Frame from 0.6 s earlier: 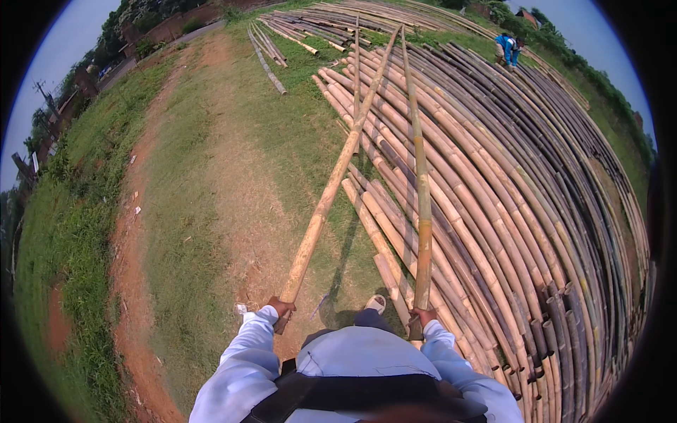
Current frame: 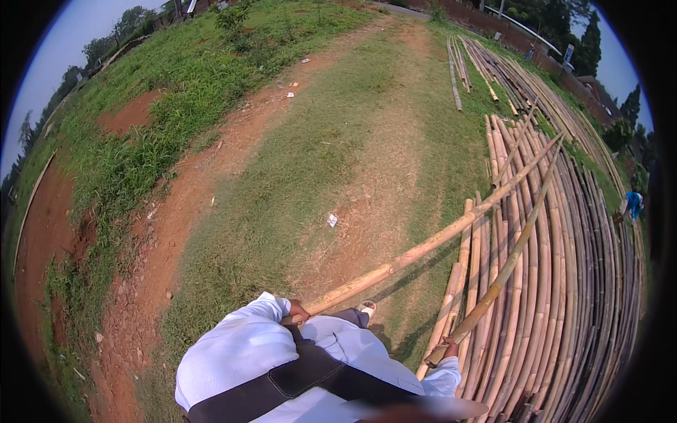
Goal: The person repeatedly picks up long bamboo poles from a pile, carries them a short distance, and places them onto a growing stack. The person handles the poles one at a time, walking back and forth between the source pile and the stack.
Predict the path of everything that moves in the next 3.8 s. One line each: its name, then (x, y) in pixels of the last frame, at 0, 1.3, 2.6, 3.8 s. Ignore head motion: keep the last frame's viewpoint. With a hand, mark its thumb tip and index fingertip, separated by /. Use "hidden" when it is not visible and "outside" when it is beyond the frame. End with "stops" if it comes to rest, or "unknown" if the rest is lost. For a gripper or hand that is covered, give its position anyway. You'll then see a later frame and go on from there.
pale tan bamboo pole: (444, 235) (262, 337) (140, 384) outside
greenish-brown bamboo pole: (516, 254) (380, 384) outside outside
left hand: (308, 320)/(306, 321) (181, 362)/(183, 360) (111, 386)/(113, 385) (96, 417)/(98, 416)
right hand: (446, 338)/(444, 341) outside outside outside

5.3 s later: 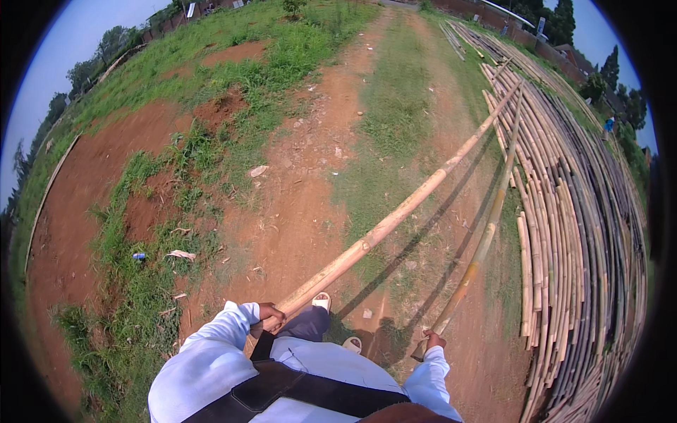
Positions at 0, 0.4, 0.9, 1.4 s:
pale tan bamboo pole: (410, 203) (420, 229) (416, 280) (419, 350)
greenish-brown bamboo pole: (493, 222) (502, 253) (492, 314) (503, 350)
left hand: (283, 321)/(282, 323) (305, 336)/(303, 338) (302, 378)/(301, 378) outside
right hand: (426, 333)/(432, 336) (424, 371)/(430, 375) outside outside

